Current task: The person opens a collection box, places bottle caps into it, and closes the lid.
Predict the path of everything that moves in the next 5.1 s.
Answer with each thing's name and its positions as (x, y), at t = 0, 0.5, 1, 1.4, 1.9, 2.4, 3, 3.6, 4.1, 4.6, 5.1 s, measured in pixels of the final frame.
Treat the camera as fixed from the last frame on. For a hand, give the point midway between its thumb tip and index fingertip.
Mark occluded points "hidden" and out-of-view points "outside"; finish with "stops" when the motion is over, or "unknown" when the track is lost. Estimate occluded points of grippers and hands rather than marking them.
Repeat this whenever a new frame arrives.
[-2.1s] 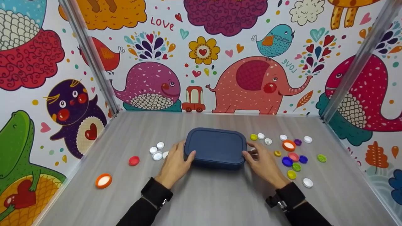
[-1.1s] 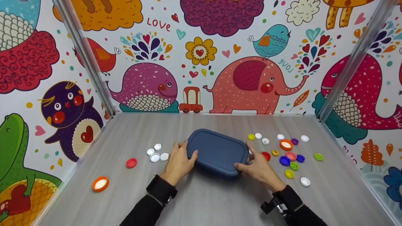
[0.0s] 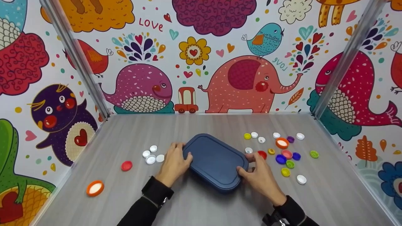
dark blue plastic lid: (214, 160) (215, 165) (217, 168) (217, 168) (216, 168) (216, 168) (216, 167) (214, 160) (231, 135) (209, 117) (202, 128)
left hand: (187, 152) (183, 164) (184, 174) (203, 175) (232, 190) (238, 193) (238, 189) (233, 173) (220, 140) (195, 119) (179, 128)
right hand: (241, 166) (243, 165) (244, 161) (244, 161) (243, 174) (244, 180) stops

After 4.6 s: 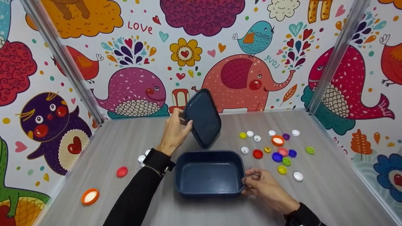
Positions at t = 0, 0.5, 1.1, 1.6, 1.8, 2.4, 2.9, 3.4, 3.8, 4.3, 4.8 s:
dark blue plastic lid: (203, 118) (197, 130) (201, 137) stops
small white bottle cap: (148, 152) (148, 152) (148, 152) (148, 152) (148, 152) (148, 152) (149, 152) (159, 146) (181, 154) (195, 174) (198, 181)
left hand: (189, 121) (174, 130) (177, 150) (175, 148) (168, 147) (148, 147) (153, 156) (164, 150) (187, 159) (199, 178) (201, 184)
right hand: (244, 181) (244, 180) (244, 180) (243, 172) (242, 170) stops

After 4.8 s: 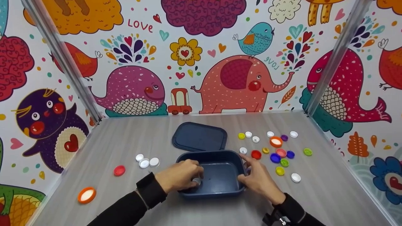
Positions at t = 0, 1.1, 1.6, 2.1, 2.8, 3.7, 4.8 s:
flat-topped white bottle cap: (154, 162) (154, 162) (155, 161) (158, 160) (185, 153) (226, 176) (226, 176)
left hand: (199, 184) (162, 162) (159, 165) (161, 164) (190, 159) (229, 180) (218, 175)

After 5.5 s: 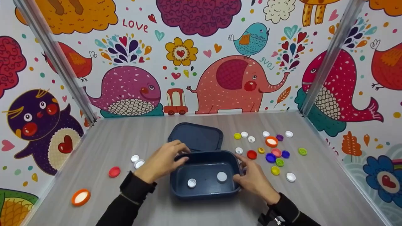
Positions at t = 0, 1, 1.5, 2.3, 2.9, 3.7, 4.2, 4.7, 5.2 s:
wide white bottle cap: (139, 164) (139, 164) (140, 163) (142, 162) (158, 155) (192, 162) (208, 168) (208, 172) (208, 172)
left hand: (189, 159) (145, 153) (146, 163) (144, 165) (162, 160) (195, 167) (210, 172) (210, 174) (205, 169)

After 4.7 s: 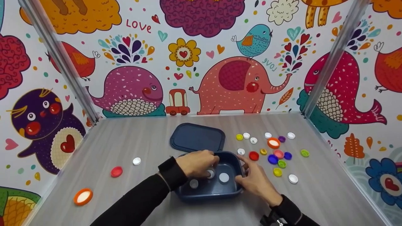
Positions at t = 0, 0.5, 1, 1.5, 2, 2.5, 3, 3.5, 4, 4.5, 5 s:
small white bottle cap: (136, 161) (136, 161) (136, 161) (137, 161) (138, 160) (138, 160) (140, 159) (157, 155) (182, 161) (188, 170) (188, 173)
left hand: (212, 175) (208, 170) (184, 162) (155, 158) (142, 163) (141, 165) (143, 164) (161, 159) (185, 166) (190, 175) (192, 173)

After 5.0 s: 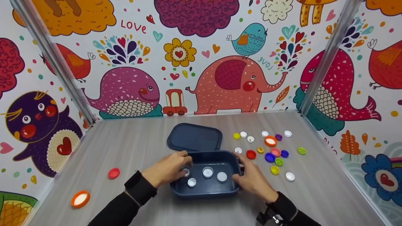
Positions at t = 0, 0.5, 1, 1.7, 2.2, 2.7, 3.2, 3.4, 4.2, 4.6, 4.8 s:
red bottle cap: (114, 173) (114, 173) (114, 173) (116, 171) (117, 169) (117, 169) (120, 168) (124, 166) (155, 160) (171, 163) (181, 166)
left hand: (189, 173) (184, 167) (167, 162) (128, 168) (121, 172) (120, 174) (123, 172) (128, 170) (160, 163) (176, 166) (187, 170)

